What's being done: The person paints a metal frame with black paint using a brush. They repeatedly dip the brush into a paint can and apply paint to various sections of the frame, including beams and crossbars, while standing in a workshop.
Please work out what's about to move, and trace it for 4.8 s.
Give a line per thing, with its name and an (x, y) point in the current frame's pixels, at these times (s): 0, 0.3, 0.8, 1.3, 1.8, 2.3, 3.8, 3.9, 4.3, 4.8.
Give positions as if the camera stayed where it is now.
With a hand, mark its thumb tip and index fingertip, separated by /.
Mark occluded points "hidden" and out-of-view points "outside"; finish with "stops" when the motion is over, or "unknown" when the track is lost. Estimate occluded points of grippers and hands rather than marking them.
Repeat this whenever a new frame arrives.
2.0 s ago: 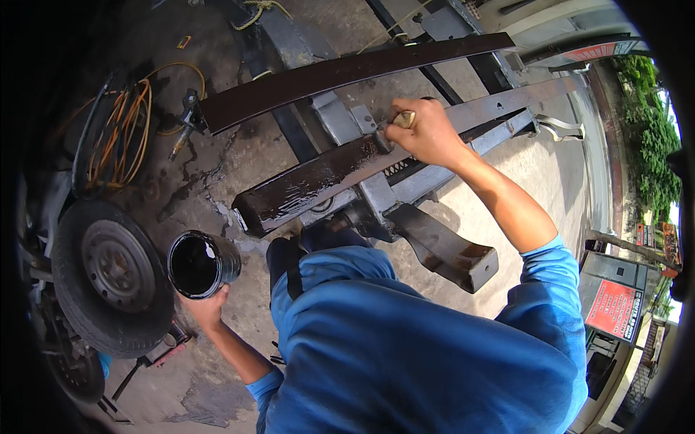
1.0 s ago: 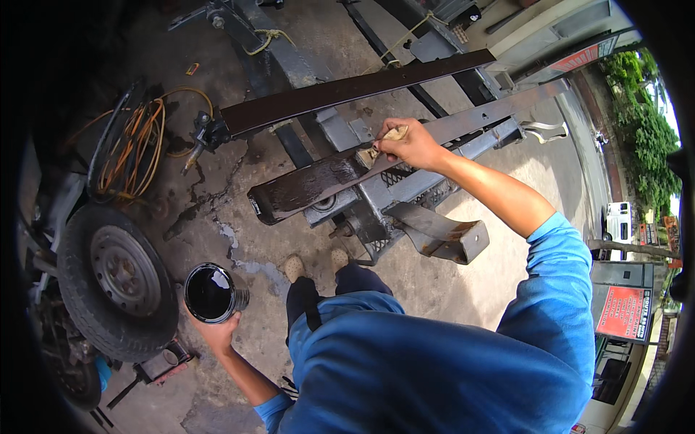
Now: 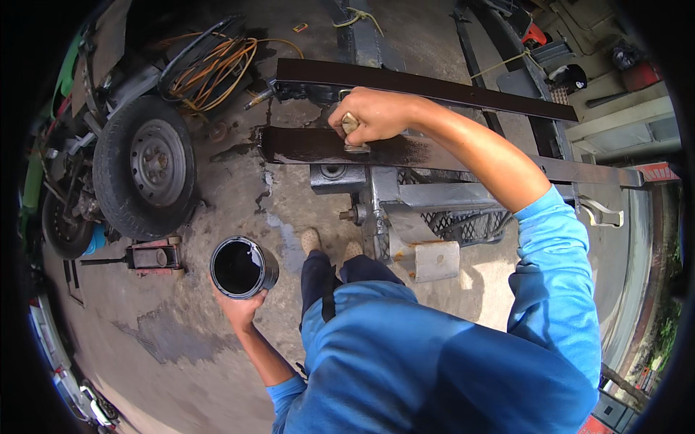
open can of black paint: (242, 267) (244, 279) (239, 281) (236, 272) (245, 278) (291, 305) (301, 297) (303, 297) (331, 310) (375, 323)
paintbrush with pale handle: (352, 132) (364, 133) (331, 132) (371, 139) (325, 129) (304, 140) (374, 117) (375, 124) (410, 142) (415, 124)
left hand: (264, 289)/(224, 261) (266, 300)/(225, 275) (260, 303)/(224, 276) (253, 293)/(220, 262) (264, 299)/(226, 267) (320, 317)/(269, 303) (325, 315)/(277, 288) (327, 315)/(280, 289) (358, 323)/(309, 309) (403, 332)/(354, 329)
right hand: (354, 141)/(351, 133) (368, 137)/(367, 130) (340, 141)/(338, 133) (360, 142)/(360, 137) (325, 122)/(329, 119) (304, 140)/(308, 137) (384, 115)/(385, 114) (389, 122)/(390, 120) (410, 140)/(407, 132) (429, 133)/(422, 126)

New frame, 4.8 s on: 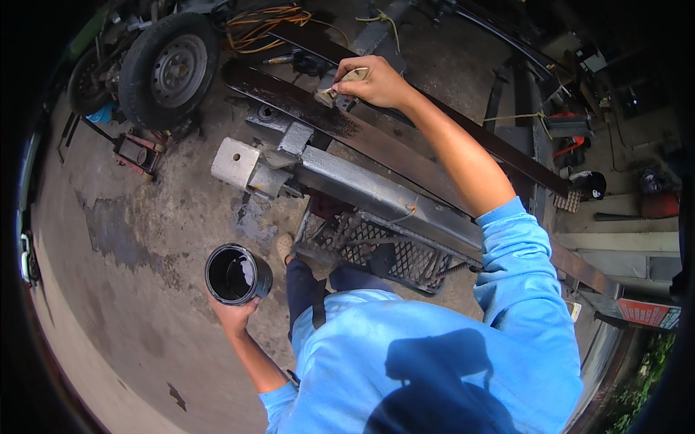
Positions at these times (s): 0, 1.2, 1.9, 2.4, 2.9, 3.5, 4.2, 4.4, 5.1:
open can of black paint: (238, 275) (285, 268) (286, 274) (284, 264) (279, 260) (323, 237) (339, 259) (325, 257) (318, 262)
paintbrush with pale handle: (338, 87) (285, 278) (289, 284) (319, 278) (314, 296) (430, 189) (512, 203) (438, 158) (489, 185)
left hand: (257, 299)/(219, 269) (293, 292)/(257, 246) (285, 295)/(265, 252) (283, 284)/(261, 244) (282, 284)/(259, 239) (336, 269)/(301, 220) (348, 292)/(319, 229) (331, 289)/(307, 227) (309, 289)/(312, 230)
right hand: (347, 99)/(347, 94) (298, 286)/(295, 276) (289, 289)/(291, 279) (316, 278)/(323, 273) (322, 304)/(311, 297) (441, 181)/(437, 179) (504, 193)/(508, 192) (434, 161)/(442, 161) (480, 181)/(488, 178)

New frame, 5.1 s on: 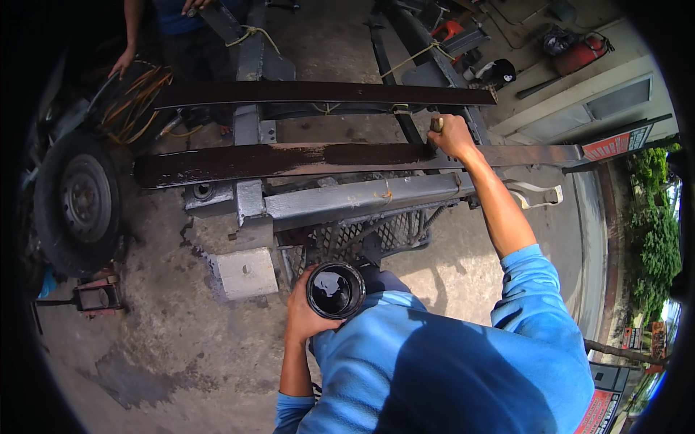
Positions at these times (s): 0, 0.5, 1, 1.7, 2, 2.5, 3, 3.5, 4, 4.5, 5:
open can of black paint: (336, 290) (330, 285) (323, 287) (325, 286) (325, 285) (331, 288) (332, 289) (335, 288) (352, 283) (364, 290) (367, 285)
paintbrush with pale handle: (433, 135) (421, 138) (311, 123) (342, 115) (326, 115) (303, 129) (365, 127) (341, 117) (299, 126) (303, 144) (368, 137)
left hand: (346, 316)/(311, 266) (340, 312)/(307, 261) (336, 315)/(300, 264) (337, 315)/(300, 262) (338, 313)/(302, 262) (341, 314)/(309, 263) (345, 316)/(312, 266) (347, 314)/(312, 265) (375, 302)/(324, 270) (392, 298)/(333, 288) (395, 293)/(337, 285)
right hand: (424, 135)/(428, 129) (414, 133)/(420, 135) (308, 130)/(316, 129) (333, 117)/(341, 122) (310, 119)/(320, 123) (299, 120)/(307, 125) (343, 127)/(356, 130) (340, 134)/(341, 129) (310, 136)/(303, 131) (303, 157)/(299, 148) (374, 144)/(369, 136)

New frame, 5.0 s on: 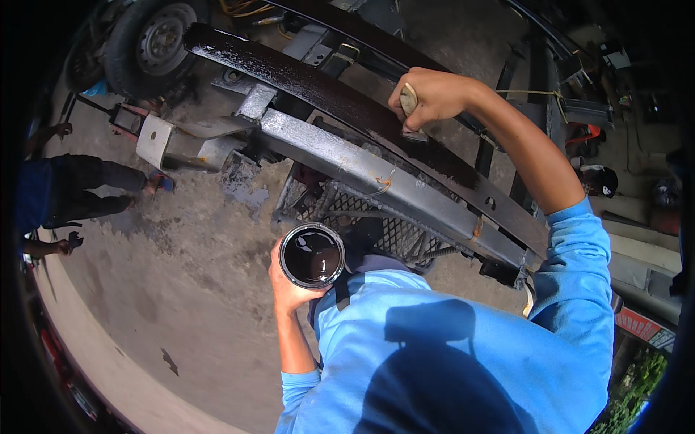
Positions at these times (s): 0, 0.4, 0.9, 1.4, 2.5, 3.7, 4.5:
open can of black paint: (313, 256) (307, 250) (299, 256) (290, 264) (354, 290) (375, 306) (372, 346)
paintbrush with pale handle: (410, 114) (452, 153) (460, 170) (494, 182) (499, 167) (499, 185) (524, 204)
left hand: (331, 285)/(287, 235) (325, 278)/(284, 229) (317, 284)/(277, 237) (304, 293)/(269, 243) (375, 311)/(327, 273) (398, 323)/(348, 294) (393, 358)/(348, 335)
right hand: (412, 125)/(413, 115) (442, 158)/(448, 151) (446, 171)/(451, 163) (488, 187)/(492, 180) (493, 183)/(494, 175) (503, 195)/(507, 185) (517, 207)/(520, 199)

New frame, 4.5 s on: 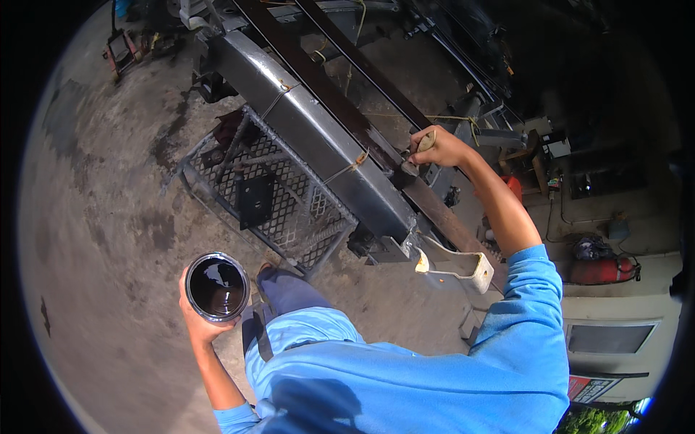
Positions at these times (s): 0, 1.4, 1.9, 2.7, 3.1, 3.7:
open can of black paint: (218, 286) (303, 301) (300, 320) (304, 328) (306, 325) (311, 338)
paintbrush with pale handle: (416, 156) (434, 161) (414, 135) (399, 135) (404, 119) (419, 152)
left hand: (241, 315)/(195, 262) (331, 318)/(277, 293) (334, 328)/(273, 324) (332, 334)/(284, 329) (336, 333)/(285, 330) (337, 352)/(290, 334)
right hand: (408, 156)/(411, 153) (432, 165)/(432, 162) (408, 140)/(411, 133) (392, 128)/(392, 122) (402, 133)/(404, 130) (418, 160)/(421, 155)

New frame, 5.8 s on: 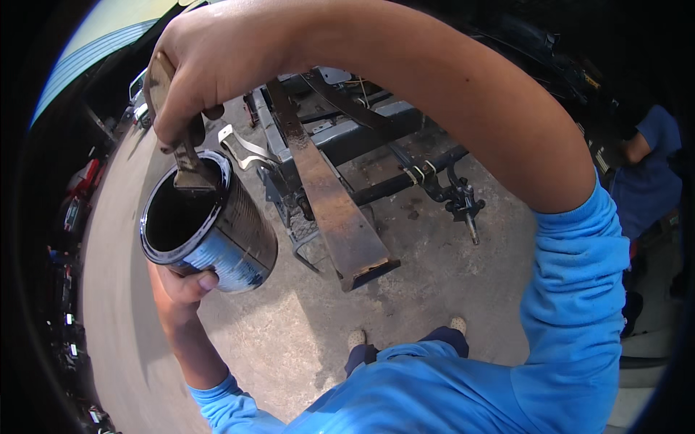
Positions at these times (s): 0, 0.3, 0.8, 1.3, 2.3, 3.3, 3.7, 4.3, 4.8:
open can of black paint: (208, 222) (367, 69) (500, 188) (434, 212) (383, 201) (377, 203) (374, 209) stops
paintbrush with pale handle: (177, 130) outside (533, 132) (474, 205) (419, 131) (425, 130) (341, 93) (292, 124) (293, 131)
left hand: (213, 283)/(193, 209) (421, 39)/(313, 35) (518, 218)/(470, 175) (449, 231)/(414, 204) (401, 214)/(365, 195) (397, 215)/(361, 199) (395, 218)/(356, 208) (396, 204)/(358, 226) (398, 198)/(362, 225)
right hand: (175, 151)/(184, 141) outside (531, 121)/(533, 123) (486, 214)/(480, 208) (423, 133)/(424, 128) (435, 129)/(433, 125) (345, 89)/(344, 88) (288, 122)/(290, 121) (291, 131)/(291, 132)

